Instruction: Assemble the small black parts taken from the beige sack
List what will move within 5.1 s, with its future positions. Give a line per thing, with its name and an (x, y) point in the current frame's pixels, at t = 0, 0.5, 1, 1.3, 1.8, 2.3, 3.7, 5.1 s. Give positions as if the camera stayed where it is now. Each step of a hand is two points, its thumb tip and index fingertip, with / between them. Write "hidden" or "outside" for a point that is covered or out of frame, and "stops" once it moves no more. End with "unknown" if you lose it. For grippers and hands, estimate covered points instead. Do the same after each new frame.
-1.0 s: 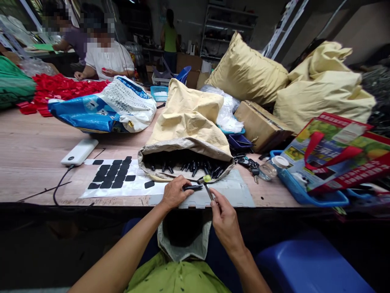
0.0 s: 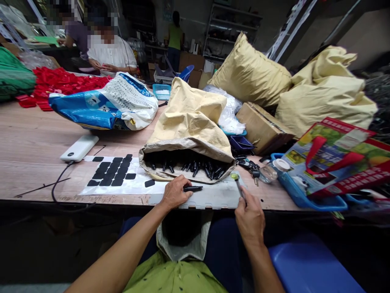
right hand: (243, 198)/(241, 185) (237, 191)/(238, 182) (193, 189)/(192, 185) (196, 186)/(194, 186) (195, 188)/(194, 186) (196, 187)/(195, 187) (192, 193)/(193, 192) (192, 192)/(193, 193)

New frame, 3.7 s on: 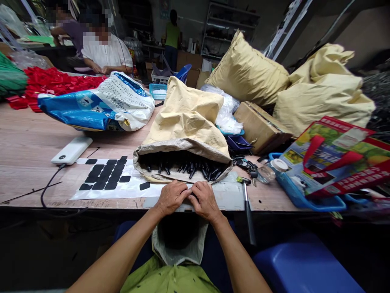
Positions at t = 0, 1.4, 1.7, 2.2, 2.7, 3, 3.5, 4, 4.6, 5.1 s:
small black tubular part: (188, 193) (188, 193) (191, 194) (190, 193) (191, 196) (191, 204) hidden hidden hidden hidden
left hand: (191, 190)/(185, 196) (190, 189)/(185, 196) (190, 189)/(185, 196) (190, 189)/(186, 195) (189, 190)/(187, 195) (191, 202)/(186, 204) (183, 234)/(185, 231) (162, 163)/(158, 165) (191, 192)/(192, 189) (192, 192)/(192, 188)
right hand: (188, 195)/(190, 194) (189, 195)/(189, 195) (188, 195)/(189, 194) (189, 194)/(190, 195) (196, 190)/(193, 189) (205, 185)/(198, 187) (203, 186)/(197, 188) (202, 186)/(198, 188) (230, 191)/(227, 189) (249, 203)/(251, 200)

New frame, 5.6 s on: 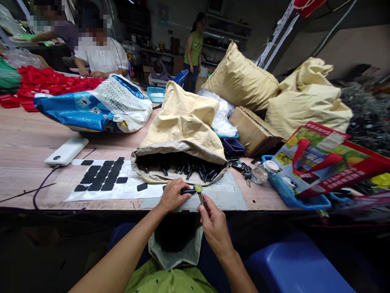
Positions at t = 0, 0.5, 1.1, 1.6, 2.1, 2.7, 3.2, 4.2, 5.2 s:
small hammer with yellow-green tip: (230, 206) (207, 209) (245, 205) (241, 204) (242, 201) (242, 201) (242, 201) (242, 201) (212, 206)
small black tubular part: (188, 191) (189, 192) (188, 192) (189, 190) (190, 190) (189, 193) (185, 238) hidden hidden
small black tubular part: hidden hidden hidden hidden hidden hidden hidden (169, 174) (189, 190)
left hand: (190, 194)/(190, 190) (190, 194)/(190, 190) (189, 193)/(189, 190) (189, 190)/(190, 190) (188, 189)/(188, 193) (189, 189)/(188, 195) (187, 238)/(186, 239) (171, 178)/(168, 179) (191, 193)/(190, 189)

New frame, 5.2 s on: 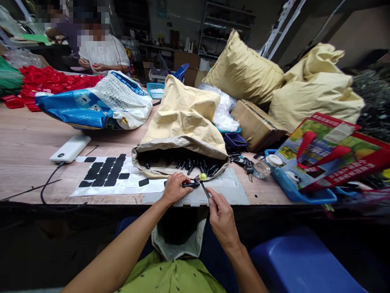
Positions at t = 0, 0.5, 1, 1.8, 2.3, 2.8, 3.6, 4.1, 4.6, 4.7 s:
small hammer with yellow-green tip: (212, 200) (212, 198) (242, 196) (239, 197) stops
small black tubular part: (190, 185) (191, 184) (190, 183) (191, 183) (193, 186) (196, 204) hidden hidden hidden hidden
small black tubular part: hidden hidden hidden hidden hidden hidden hidden hidden (170, 172) (185, 179)
left hand: (191, 188)/(191, 184) (192, 188)/(190, 184) (191, 184)/(191, 182) (191, 182)/(190, 189) (192, 184)/(191, 189) (196, 208)/(194, 205) (182, 196)/(178, 200) (152, 164)/(153, 158) (170, 175)/(174, 167) (182, 181)/(188, 173)
right hand: (213, 199)/(207, 187) (211, 198)/(205, 185) (240, 191)/(237, 182) (195, 182)/(194, 186) (208, 177)/(201, 180) (208, 176)/(202, 181) stops

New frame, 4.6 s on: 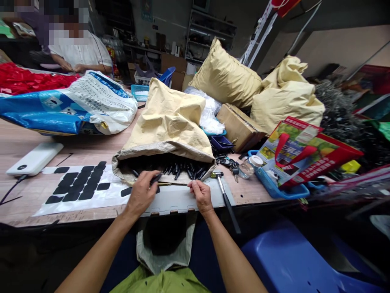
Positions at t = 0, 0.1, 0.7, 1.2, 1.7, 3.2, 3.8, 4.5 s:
small hammer with yellow-green tip: (225, 199) (225, 199) (229, 197) (201, 208) (202, 209) (231, 197) stops
small black tubular part: (155, 179) (171, 185) (182, 192) (183, 190) (181, 190) (178, 183) (179, 189) (179, 192)
left hand: (156, 182)/(160, 173) (168, 187)/(174, 178) (181, 196)/(179, 193) (182, 193)/(181, 189) (182, 193)/(181, 189) (181, 188)/(179, 186) (182, 191)/(182, 190) (178, 194)/(181, 194)
right hand: (193, 181)/(187, 187) (192, 182)/(187, 188) (225, 193)/(226, 192) (200, 207)/(197, 195) (199, 210)/(194, 195) (180, 192)/(177, 192) (180, 190)/(182, 189) (181, 192)/(183, 197)

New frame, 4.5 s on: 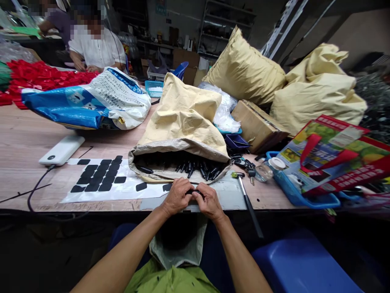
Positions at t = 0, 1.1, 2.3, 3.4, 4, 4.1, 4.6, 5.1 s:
small black tubular part: (146, 170) (146, 170) (146, 170) (146, 170) (152, 170) (157, 170) (195, 191) (195, 192)
left hand: (191, 193)/(194, 193) (192, 192)/(195, 191) (193, 189)/(190, 197) (186, 241)/(189, 237) (146, 171)/(151, 167) (156, 173)/(159, 169) (195, 194)/(196, 189) (195, 194)/(195, 189)
right hand: (195, 191)/(197, 197) (193, 195)/(197, 196) (193, 192)/(197, 199) (207, 184)/(204, 190) (206, 184)/(204, 190) (206, 184)/(205, 191) (235, 189)/(237, 189) (244, 200)/(242, 195)

